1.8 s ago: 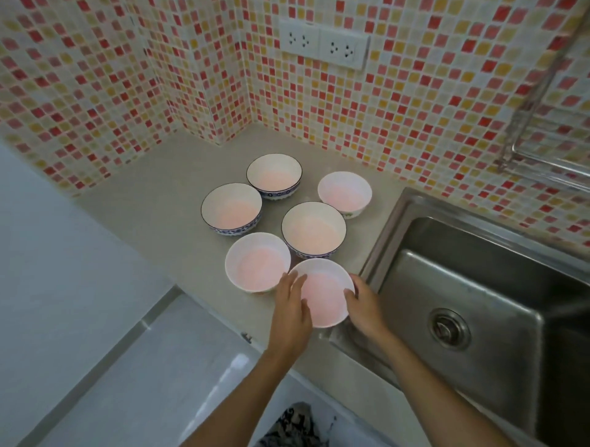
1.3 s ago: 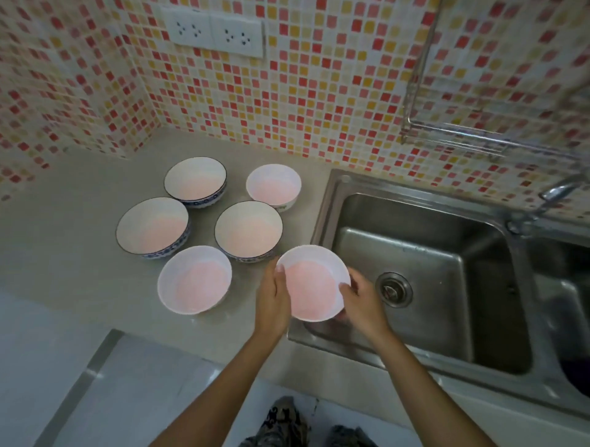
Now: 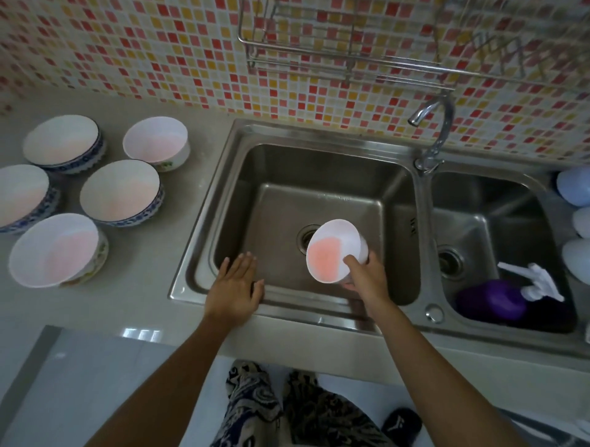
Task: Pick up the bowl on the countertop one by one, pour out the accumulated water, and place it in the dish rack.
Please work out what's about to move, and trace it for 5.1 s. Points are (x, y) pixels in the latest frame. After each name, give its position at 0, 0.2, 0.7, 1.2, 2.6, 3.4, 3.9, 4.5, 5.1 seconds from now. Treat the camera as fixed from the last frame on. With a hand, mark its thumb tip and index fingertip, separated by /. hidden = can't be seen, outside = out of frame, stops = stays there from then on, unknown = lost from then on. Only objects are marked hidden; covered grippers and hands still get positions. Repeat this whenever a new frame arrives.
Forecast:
white bowl with bear print: (336, 251) (335, 250) (331, 247) (334, 239) outside (397, 22) (404, 23) stops
left hand: (260, 279)/(253, 257) (261, 277)/(251, 252) (260, 276)/(250, 251) (262, 276)/(249, 248) (326, 57)/(314, 4) (326, 75)/(315, 12) (328, 67)/(307, 5) (73, 207)/(35, 185) (19, 251)/(12, 247)
right hand: (344, 259)/(358, 246) (337, 260)/(354, 244) (316, 267)/(348, 243) (325, 272)/(351, 236) (402, 18)/outside (401, 25)/outside (392, 34)/outside (127, 201)/(128, 180) (83, 249)/(89, 227)

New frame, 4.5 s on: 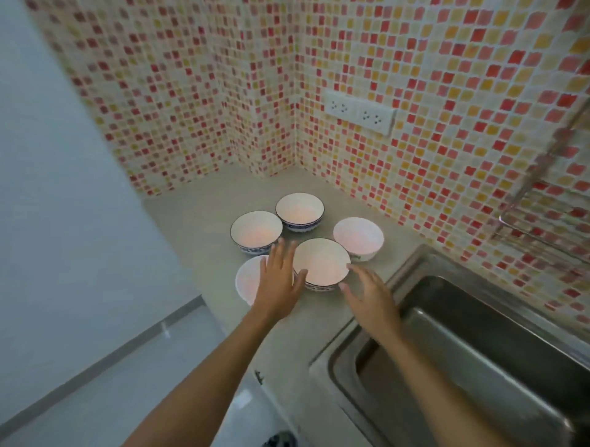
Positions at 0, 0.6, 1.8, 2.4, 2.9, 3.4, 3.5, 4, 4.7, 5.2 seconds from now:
white bowl with green cartoon print: (250, 279) (272, 286) (468, 390) outside (482, 437) (472, 428) (480, 425) outside outside (581, 210)
left hand: (304, 268)/(293, 242) (248, 269)/(243, 262) (423, 361)/(427, 346) (410, 424)/(402, 380) (405, 418)/(400, 380) (403, 416)/(399, 377) (406, 419)/(401, 375) (528, 309)/(531, 258) (540, 254)/(546, 208) (538, 251)/(546, 207)
right hand: (341, 284)/(346, 268) (281, 291)/(291, 277) (490, 411)/(507, 414) outside outside/(524, 439) outside/(496, 429) outside/(510, 427) outside outside (577, 248)/outside

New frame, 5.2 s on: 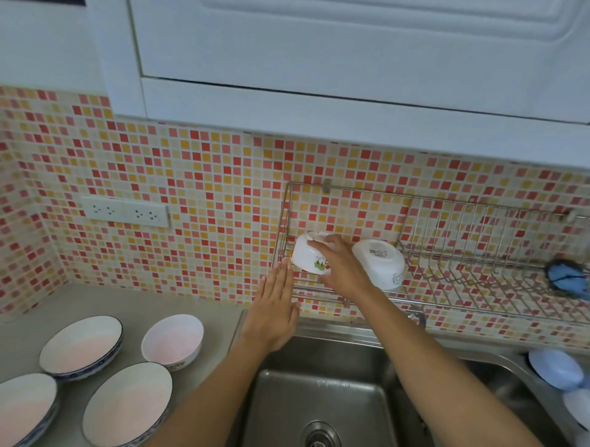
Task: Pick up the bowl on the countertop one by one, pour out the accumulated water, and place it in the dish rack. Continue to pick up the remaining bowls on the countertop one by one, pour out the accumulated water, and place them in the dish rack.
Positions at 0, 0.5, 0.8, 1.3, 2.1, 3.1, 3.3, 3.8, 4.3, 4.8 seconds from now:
white bowl with bear and heart print: (172, 342) (172, 342) (172, 342) (172, 342) (172, 342) (182, 331) (192, 323) (268, 361) (346, 440) outside
left hand: (299, 296)/(289, 264) (302, 292)/(291, 261) (329, 260)/(324, 234) (321, 269)/(308, 242) (230, 287)/(222, 267) (160, 327)/(156, 322) (165, 317)/(167, 307) (241, 351)/(243, 339) outside outside
right hand: (320, 280)/(312, 242) (332, 262)/(329, 238) (378, 276)/(392, 248) (389, 272)/(399, 255) (316, 283)/(324, 262) (195, 351)/(199, 340) (207, 341)/(212, 330) (281, 387)/(293, 368) outside/(373, 438) outside

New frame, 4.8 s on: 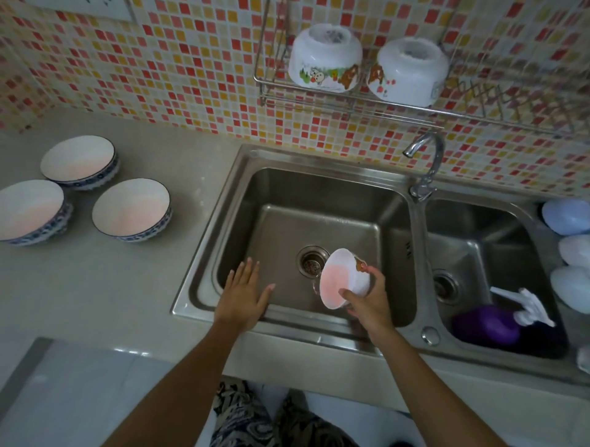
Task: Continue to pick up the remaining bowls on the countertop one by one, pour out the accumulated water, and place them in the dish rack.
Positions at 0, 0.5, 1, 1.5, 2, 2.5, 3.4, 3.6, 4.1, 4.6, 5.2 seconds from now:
white bowl with bear and heart print: (344, 278) (332, 270) (330, 269) (382, 202) (474, 59) (429, 41) (411, 65) (412, 68) (411, 69) (406, 70) (406, 70)
left hand: (272, 285)/(256, 261) (271, 285)/(257, 261) (269, 283)/(256, 260) (302, 156)/(307, 117) (334, 107)/(327, 70) (341, 112)/(329, 68) (377, 78)/(376, 34) (402, 70)/(406, 33) (401, 74)/(406, 37) (361, 101)/(359, 57) (94, 203)/(69, 186)
right hand: (335, 293)/(363, 267) (324, 297)/(344, 258) (325, 305)/(327, 268) (413, 201)/(412, 201) (515, 57)/(537, 51) (427, 84)/(432, 18) (435, 74)/(448, 63) (431, 78)/(450, 60) (430, 84)/(442, 66) (378, 113)/(400, 72) (171, 214)/(190, 182)

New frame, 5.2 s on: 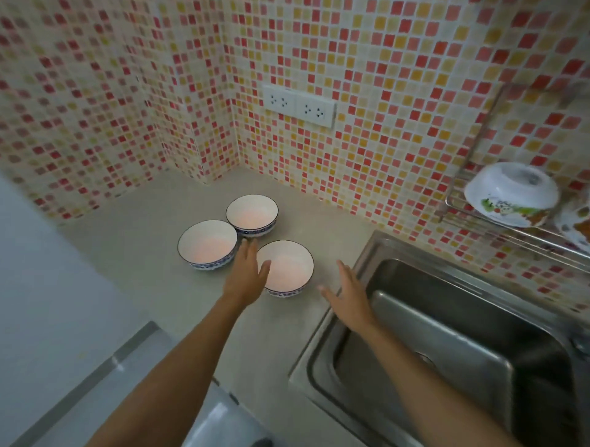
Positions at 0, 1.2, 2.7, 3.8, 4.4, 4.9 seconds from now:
blue floral patterned bowl: (286, 268) (377, 316) (484, 413) (519, 392) (583, 282) outside
left hand: (267, 259)/(253, 239) (349, 295)/(351, 286) (396, 402)/(382, 362) (431, 341)/(429, 335) (539, 230)/(557, 226) outside
right hand: (319, 286)/(339, 261) (383, 336)/(399, 321) (485, 442)/(522, 393) (531, 434)/(538, 396) outside outside

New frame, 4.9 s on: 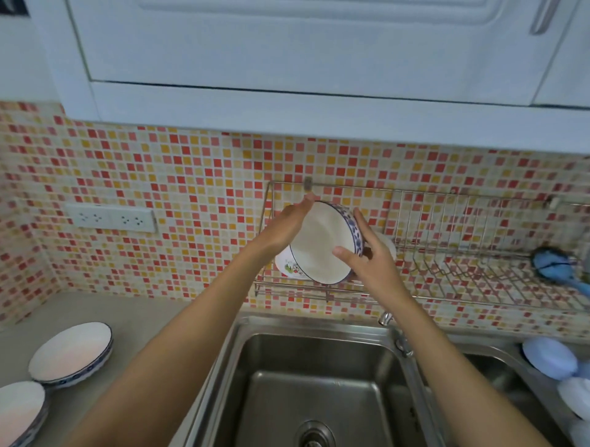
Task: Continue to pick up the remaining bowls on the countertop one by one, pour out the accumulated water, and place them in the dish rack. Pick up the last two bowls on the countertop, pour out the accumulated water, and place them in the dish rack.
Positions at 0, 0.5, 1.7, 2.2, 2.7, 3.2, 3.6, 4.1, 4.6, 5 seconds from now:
blue floral patterned bowl: (324, 242) (317, 228) (305, 254) (308, 260) (309, 257) stops
left hand: (318, 187)/(323, 206) (312, 220)/(302, 204) (292, 283)/(289, 220) (299, 285)/(290, 229) (305, 263)/(297, 232) (302, 270)/(298, 242) (295, 275)/(295, 251) (294, 277)/(294, 257) (265, 285)/(258, 251) (45, 362)/(41, 330)
right hand: (336, 244)/(358, 207) (320, 253)/(320, 210) (319, 275)/(302, 236) (312, 273)/(312, 242) (309, 274)/(320, 256) (313, 277)/(322, 252) (305, 285)/(320, 256) (348, 271)/(364, 251) (323, 298)/(321, 285) (124, 383)/(129, 357)

